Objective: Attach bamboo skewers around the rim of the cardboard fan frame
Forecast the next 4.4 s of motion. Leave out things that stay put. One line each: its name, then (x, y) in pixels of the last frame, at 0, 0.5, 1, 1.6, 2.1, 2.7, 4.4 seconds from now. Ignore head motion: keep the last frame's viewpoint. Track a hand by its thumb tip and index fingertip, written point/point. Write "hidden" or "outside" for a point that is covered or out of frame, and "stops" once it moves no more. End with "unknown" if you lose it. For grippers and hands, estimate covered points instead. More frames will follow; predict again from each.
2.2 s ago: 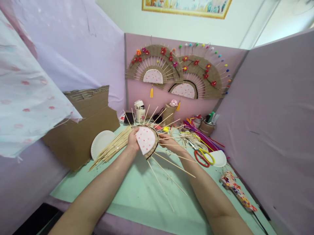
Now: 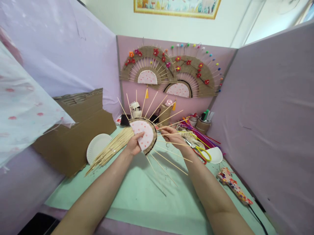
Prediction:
semicircular cardboard fan frame with skewers: (146, 134) (145, 136) (144, 136) (143, 135) (138, 131) (135, 130) (129, 135)
strand of jute twine: (165, 140) (165, 140) (167, 139) (186, 119) (180, 122) (152, 155) (172, 113)
left hand: (145, 133)/(147, 128) (142, 136)/(146, 128) (141, 136)/(145, 128) (140, 135)/(144, 127) (135, 132)/(138, 123) (132, 130)/(136, 122) (128, 130)/(137, 123)
right hand: (161, 130)/(159, 130) (163, 138)/(159, 138) (170, 141)/(166, 140) (190, 120)/(188, 119) (184, 121)/(180, 124) (154, 158)/(153, 161) (172, 105)/(171, 111)

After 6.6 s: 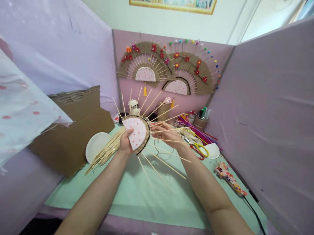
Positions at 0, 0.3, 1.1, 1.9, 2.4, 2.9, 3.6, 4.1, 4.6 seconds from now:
semicircular cardboard fan frame with skewers: (137, 133) (138, 133) (139, 133) (140, 134) (136, 132) (132, 130) (137, 132) (142, 134) (148, 138)
strand of jute twine: (156, 142) (160, 142) (160, 143) (159, 146) (165, 137) (186, 123) (152, 163) (151, 165) (163, 149)
left hand: (134, 130)/(138, 124) (135, 130)/(138, 125) (134, 129)/(140, 125) (134, 129)/(140, 125) (131, 128)/(136, 123) (128, 127)/(131, 122) (132, 128)/(138, 124) (137, 129)/(145, 125) (143, 133)/(151, 129)
right hand: (157, 127)/(154, 125) (156, 129)/(156, 129) (155, 135)/(154, 133) (152, 137)/(153, 139) (169, 140)/(165, 138) (188, 122)/(187, 123) (157, 169)/(154, 172) (154, 172)/(148, 176) (165, 150)/(160, 148)

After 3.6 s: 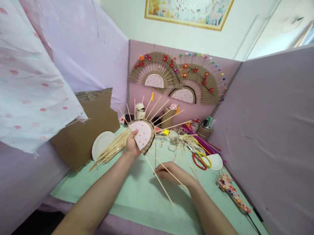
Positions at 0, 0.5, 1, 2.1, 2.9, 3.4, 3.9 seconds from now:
semicircular cardboard fan frame with skewers: (143, 134) (148, 137) (153, 141) (157, 143) (161, 144) (157, 140) (155, 139)
strand of jute twine: (156, 166) (154, 169) (166, 154) (172, 156) (176, 159) (172, 156) (170, 156)
left hand: (139, 130)/(145, 127) (144, 132)/(152, 128) (149, 136)/(157, 133) (156, 140)/(158, 137) (166, 151)/(166, 145) (162, 148)/(165, 142) (161, 146)/(164, 142)
right hand: (160, 173)/(157, 176) (157, 176)/(151, 179) (169, 155)/(164, 152) (171, 153)/(167, 151) (173, 155)/(169, 148) (173, 156)/(172, 148) (171, 157)/(168, 153)

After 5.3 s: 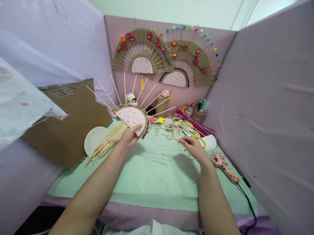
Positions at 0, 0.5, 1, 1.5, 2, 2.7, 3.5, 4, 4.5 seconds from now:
semicircular cardboard fan frame with skewers: (133, 119) (147, 107) (162, 103) (156, 100) (152, 101) (150, 101) (171, 107) (178, 115) (167, 107)
strand of jute twine: (179, 141) (183, 139) (174, 140) (178, 141) (187, 142) (172, 143) (179, 136) (191, 137) (194, 135)
left hand: (142, 125)/(142, 119) (156, 108)/(156, 105) (169, 104)/(172, 102) (165, 102)/(168, 101) (161, 105)/(163, 102) (157, 101)/(160, 99) (180, 115)/(181, 107) (186, 127)/(190, 125) (175, 117)/(177, 114)
right hand: (180, 140)/(181, 144) (184, 137)/(183, 139) (174, 138)/(173, 142) (179, 139)/(179, 141) (192, 134)/(190, 136) (172, 144)/(172, 145) (179, 134)/(178, 137) (197, 131)/(196, 132) (197, 130)/(195, 131)

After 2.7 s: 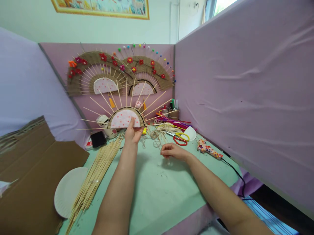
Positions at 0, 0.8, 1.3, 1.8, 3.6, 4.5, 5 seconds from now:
semicircular cardboard fan frame with skewers: (126, 119) (148, 119) (158, 124) (145, 119) (169, 127) (138, 120) (138, 120)
strand of jute twine: (162, 152) (166, 142) (176, 138) (177, 136) (187, 133) (181, 130) (183, 129)
left hand: (133, 117)/(135, 114) (159, 124)/(157, 116) (168, 132)/(170, 129) (155, 127)/(157, 123) (177, 137)/(181, 133) (147, 129)/(149, 124) (145, 131)/(146, 125)
right hand: (162, 152)/(163, 154) (165, 140)/(165, 143) (178, 130)/(178, 132) (178, 130)/(177, 131) (188, 126)/(185, 128) (182, 130)/(184, 126) (185, 129)/(186, 127)

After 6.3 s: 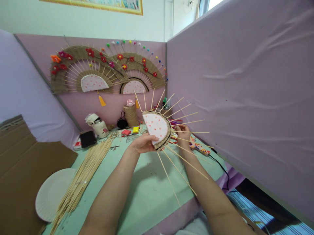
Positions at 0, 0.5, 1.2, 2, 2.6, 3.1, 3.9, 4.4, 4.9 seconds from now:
semicircular cardboard fan frame with skewers: (158, 129) (156, 127) (133, 122) (141, 125) (162, 138) (160, 136) (138, 129) (156, 137) (150, 131)
strand of jute twine: (177, 129) (177, 128) (173, 128) (173, 129) (177, 130) (176, 130) (171, 131) (172, 132) (167, 133)
left hand: (159, 140)/(163, 135) (156, 139)/(163, 132) (134, 131)/(141, 123) (138, 137)/(148, 129) (159, 144)/(165, 138) (154, 145)/(165, 134) (134, 135)/(145, 125) (150, 145)/(162, 136) (146, 136)/(157, 125)
right hand: (177, 126)/(179, 126) (177, 125)/(179, 126) (171, 128)/(174, 126) (174, 126)/(174, 126) (175, 126)/(175, 127) (174, 126)/(174, 127) (175, 126)/(175, 126) (175, 125)/(175, 128) (169, 129)/(170, 130)

